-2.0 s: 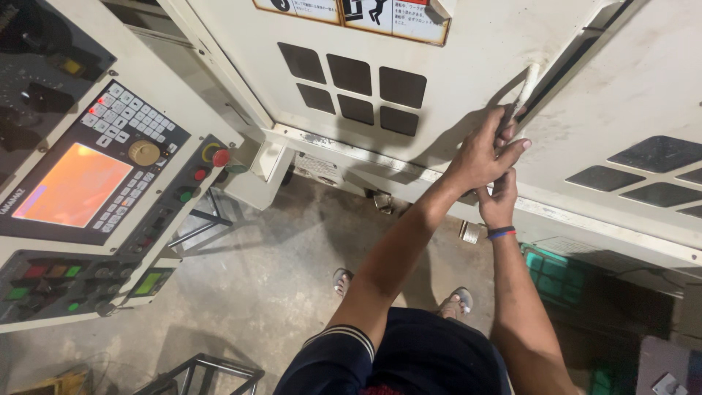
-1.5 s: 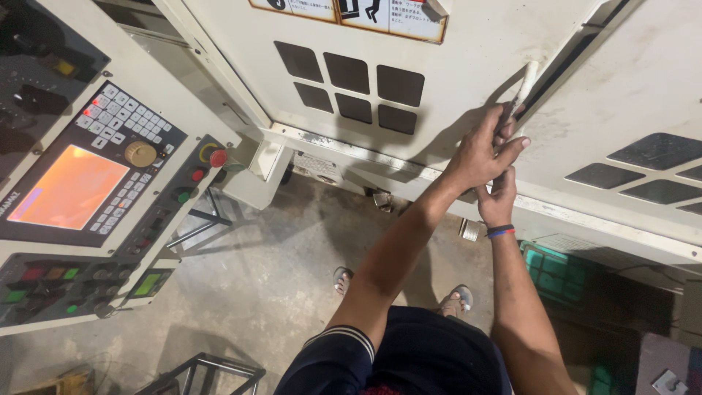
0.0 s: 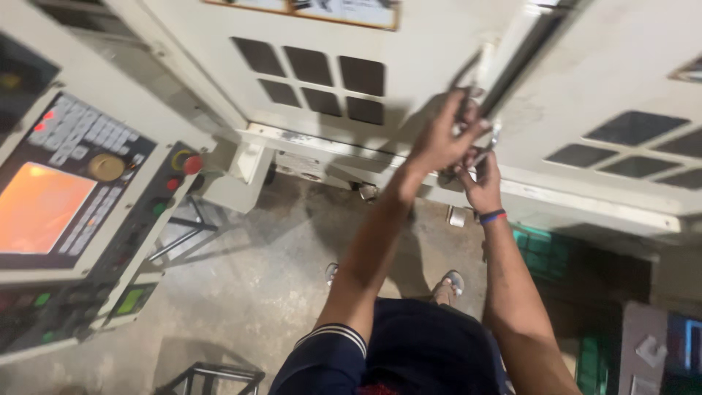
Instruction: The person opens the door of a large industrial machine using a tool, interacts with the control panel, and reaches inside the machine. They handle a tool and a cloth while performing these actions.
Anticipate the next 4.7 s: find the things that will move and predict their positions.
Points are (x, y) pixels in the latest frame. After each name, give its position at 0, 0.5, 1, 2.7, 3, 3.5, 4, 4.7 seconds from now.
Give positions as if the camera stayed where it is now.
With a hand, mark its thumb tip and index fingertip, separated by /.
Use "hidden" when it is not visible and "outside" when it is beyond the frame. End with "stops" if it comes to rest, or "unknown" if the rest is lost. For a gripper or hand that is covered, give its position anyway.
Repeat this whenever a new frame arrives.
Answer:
left sliding machine door with warning label: (342, 68) (292, 64) (254, 65) hidden (252, 88) (223, 73) (213, 35) outside
right sliding machine door with windows: (614, 99) (621, 130) (655, 149) (687, 209) (687, 209) (687, 209) (687, 209) hidden
left hand: (487, 122)/(479, 91) (415, 100)/(402, 80) (336, 81)/(314, 64) unknown
right hand: (456, 168)/(468, 154) (470, 160)/(486, 162) (519, 164)/(538, 166) outside outside unknown

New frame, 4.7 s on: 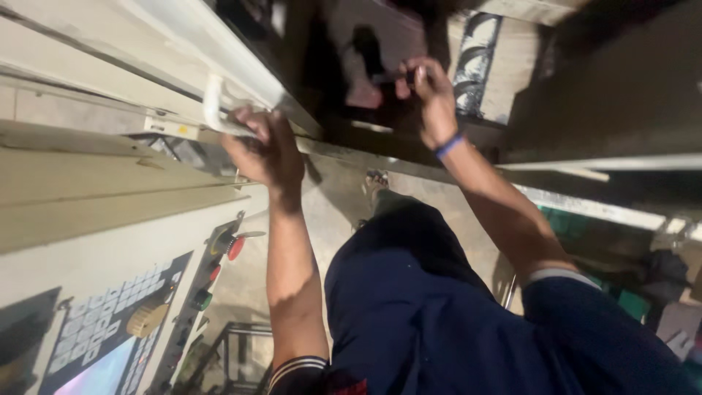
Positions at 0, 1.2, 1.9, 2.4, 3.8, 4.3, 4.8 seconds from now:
left sliding machine door with warning label: (143, 55) outside outside outside (204, 103) (140, 107) (205, 77)
plain steel rod: (391, 77) outside hidden hidden hidden hidden hidden
steel shaft with stepped end: hidden hidden hidden hidden hidden (391, 99) (504, 201)
left hand: (276, 114)/(250, 111) (346, 102)/(323, 97) (352, 104)/(327, 98) (330, 113)/(301, 112) (266, 108)/(218, 110) (222, 98)/(179, 90) (280, 67)/(236, 47)
right hand: (418, 68)/(410, 66) outside unknown

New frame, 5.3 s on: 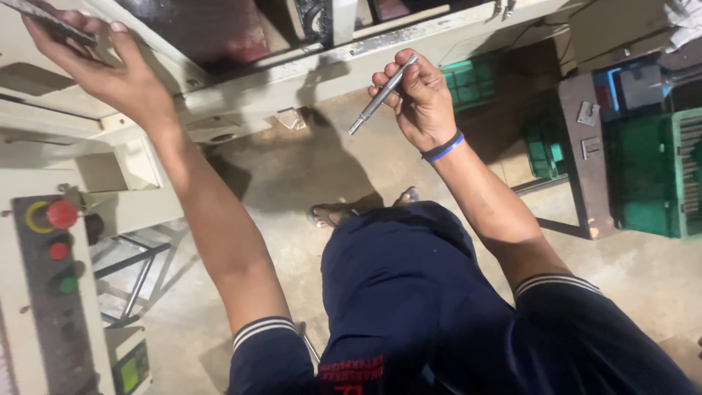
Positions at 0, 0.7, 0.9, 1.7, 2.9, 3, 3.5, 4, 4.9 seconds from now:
left sliding machine door with warning label: (55, 71) (182, 73) stops
steel shaft with stepped end: (383, 94) (470, 116) (501, 118) (580, 126) hidden hidden (658, 145) (600, 163) (650, 114)
white checked cloth: (684, 24) (684, 24) (684, 24) hidden (642, 46) (648, 36) (563, 145) (550, 157) (563, 127)
left hand: (126, 38)/(39, 21) (458, 142)/(465, 141) (485, 141)/(499, 147) (564, 137)/(563, 139) outside outside (669, 151)/(655, 153) (590, 167)/(584, 159) (667, 122)/(672, 100)
right hand: (415, 67)/(400, 63) (476, 109)/(472, 85) (513, 108)/(511, 84) (609, 92)/(615, 82) (644, 182)/(653, 178) (644, 183)/(651, 179) (592, 151)/(591, 138) (643, 150)/(628, 140) (644, 126)/(642, 114)

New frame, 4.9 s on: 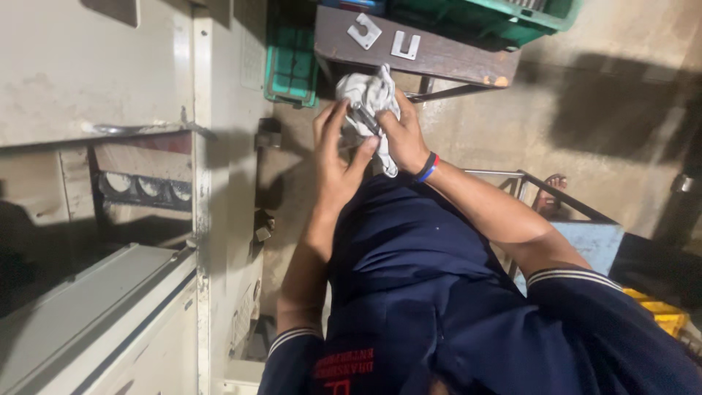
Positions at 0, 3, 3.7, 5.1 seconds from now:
steel shaft with stepped end: (365, 118) (312, 190) (349, 180) outside
white checked cloth: (369, 104) hidden hidden outside
left hand: (370, 140)/(355, 114) (309, 182)/(306, 173) (370, 189)/(360, 172) outside
right hand: (383, 111)/(374, 96) (347, 23)/(351, 13) (370, 189)/(362, 158) (452, 249)/(452, 249)

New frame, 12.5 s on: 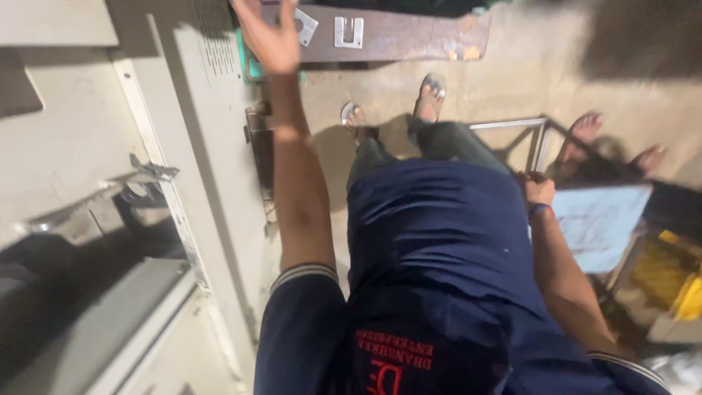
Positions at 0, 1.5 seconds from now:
right hand: (516, 163)/(519, 164) outside

